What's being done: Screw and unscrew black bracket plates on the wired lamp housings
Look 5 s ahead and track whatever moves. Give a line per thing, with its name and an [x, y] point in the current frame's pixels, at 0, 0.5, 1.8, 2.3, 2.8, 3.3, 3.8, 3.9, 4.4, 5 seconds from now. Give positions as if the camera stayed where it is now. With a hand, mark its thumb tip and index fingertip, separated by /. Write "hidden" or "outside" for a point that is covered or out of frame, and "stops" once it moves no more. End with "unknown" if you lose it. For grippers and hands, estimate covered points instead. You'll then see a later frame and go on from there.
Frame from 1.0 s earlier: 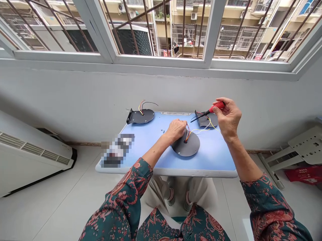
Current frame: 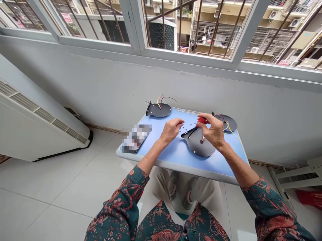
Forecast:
left hand: [181, 124]/[184, 123] [189, 130]/[191, 131] [190, 136]/[193, 137] [190, 136]/[195, 134] [192, 136]/[192, 138] [192, 136]/[194, 136] [192, 136]/[191, 138] [193, 136]/[190, 138] [193, 136]/[190, 138] [195, 136]/[194, 137]
right hand: [200, 122]/[197, 117] [198, 123]/[192, 119] [194, 117]/[190, 112] [196, 119]/[194, 115] [195, 117]/[192, 110] [196, 119]/[190, 115] [195, 120]/[191, 111] [196, 119]/[194, 111] [196, 118]/[191, 114] [193, 119]/[193, 115]

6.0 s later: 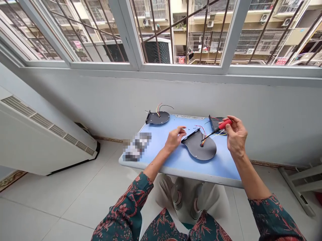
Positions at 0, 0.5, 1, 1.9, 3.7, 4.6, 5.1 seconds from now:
red-handled screwdriver: [219, 129] [212, 142] [204, 143] [195, 140] [192, 135] [189, 135] [190, 137]
black wired lamp housing: [200, 145] [200, 145] [200, 145] [200, 147] [203, 152] stops
left hand: [183, 133]/[185, 128] [174, 130]/[176, 127] [183, 147]/[184, 147] [189, 146]/[186, 141] [195, 135]/[195, 133] [192, 147]/[193, 151] [193, 148]/[191, 151]
right hand: [225, 123]/[227, 117] [217, 137]/[218, 130] [209, 138]/[207, 131] [199, 136]/[192, 133] [192, 134]/[190, 127] [187, 131]/[189, 125] [189, 133]/[184, 127]

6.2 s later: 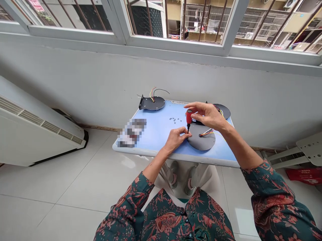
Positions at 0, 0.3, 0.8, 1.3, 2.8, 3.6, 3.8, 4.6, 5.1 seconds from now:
red-handled screwdriver: [189, 121] [190, 122] [193, 119] [197, 118] [242, 175] [224, 152] [228, 133] [218, 116] [208, 120]
black wired lamp housing: [201, 137] [201, 136] [201, 137] [202, 136] [204, 136] [202, 130] [208, 109] [205, 96] [194, 104]
left hand: [191, 135]/[188, 137] [190, 134]/[190, 136] [191, 134]/[189, 136] [187, 138]/[191, 134] [186, 129]/[186, 129] [189, 130]/[186, 129] [195, 113]/[191, 111] [196, 100]/[192, 97] [190, 107]/[187, 104]
right hand: [190, 117]/[183, 111] [192, 118]/[182, 115] [190, 117]/[188, 108] [201, 115]/[198, 102] [220, 150]/[221, 150] [209, 138]/[214, 135] [215, 118]/[220, 116] [210, 103]/[212, 105] [200, 106]/[201, 109]

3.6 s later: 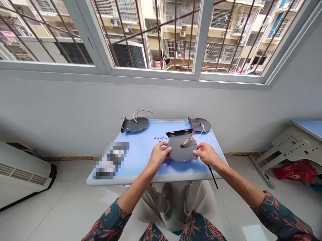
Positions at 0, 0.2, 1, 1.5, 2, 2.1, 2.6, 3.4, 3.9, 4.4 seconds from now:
red-handled screwdriver: [208, 165] [208, 144] [200, 130] [192, 134] [196, 135] [197, 136] [192, 147] [207, 158] [216, 159] [197, 144]
black wired lamp housing: [182, 147] [184, 127] [183, 115] [177, 123] stops
black wired lamp housing: [136, 125] [136, 125] [136, 125] [136, 125] [136, 125] [136, 125] [138, 124] [171, 134] [182, 148] [179, 152]
left hand: [173, 147]/[170, 146] [176, 130]/[173, 129] [178, 117]/[174, 114] [173, 124]/[170, 122] [174, 128]/[173, 125] [173, 128]/[173, 126] [130, 123]/[125, 122] [155, 134]/[158, 137] [167, 143]/[171, 147] [169, 145]/[173, 143]
right hand: [193, 152]/[197, 149] [196, 132]/[200, 130] [191, 119]/[193, 120] [182, 122]/[184, 124] [185, 130]/[187, 127] [186, 131]/[187, 128] [178, 136]/[179, 135] [191, 141]/[191, 138] [213, 137]/[212, 143] [201, 128]/[197, 136]

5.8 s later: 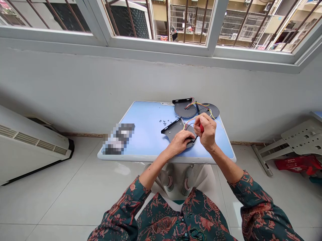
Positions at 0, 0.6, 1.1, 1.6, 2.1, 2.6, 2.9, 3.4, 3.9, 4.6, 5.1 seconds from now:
red-handled screwdriver: [200, 131] [189, 127] [197, 128] [193, 127] [197, 125] [195, 125] [194, 126] [196, 125] [197, 124] stops
left hand: [189, 140]/[195, 140] [193, 139]/[193, 142] [198, 140]/[195, 142] [199, 140]/[197, 141] [199, 140]/[196, 142] [195, 139]/[194, 142] stops
right hand: [199, 115]/[198, 124] [186, 113]/[187, 121] [196, 115]/[203, 114] [197, 116]/[191, 118] [195, 118]/[200, 114] [194, 118]/[195, 114] [195, 122]/[191, 118] [194, 124]/[188, 116] [199, 121]/[193, 113] [197, 123]/[193, 111] [198, 120]/[193, 112]

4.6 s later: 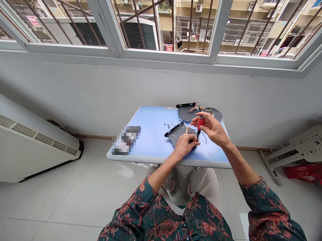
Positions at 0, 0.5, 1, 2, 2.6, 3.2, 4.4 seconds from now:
red-handled screwdriver: [200, 126] [199, 126] [199, 127] [212, 135] [188, 134] [178, 131] [180, 134]
black wired lamp housing: [181, 136] [181, 134] [179, 136] [183, 137] [183, 137] [184, 140] [185, 142]
left hand: [198, 143]/[196, 144] [197, 144]/[197, 144] [197, 144]/[195, 146] [164, 124]/[166, 125] [170, 138]/[172, 138] [170, 135]/[175, 130] [183, 145]/[186, 145]
right hand: [199, 126]/[196, 115] [200, 123]/[196, 116] [196, 124]/[196, 116] [220, 129]/[224, 126] [190, 131]/[189, 123] [177, 130]/[171, 124] [177, 133]/[174, 124]

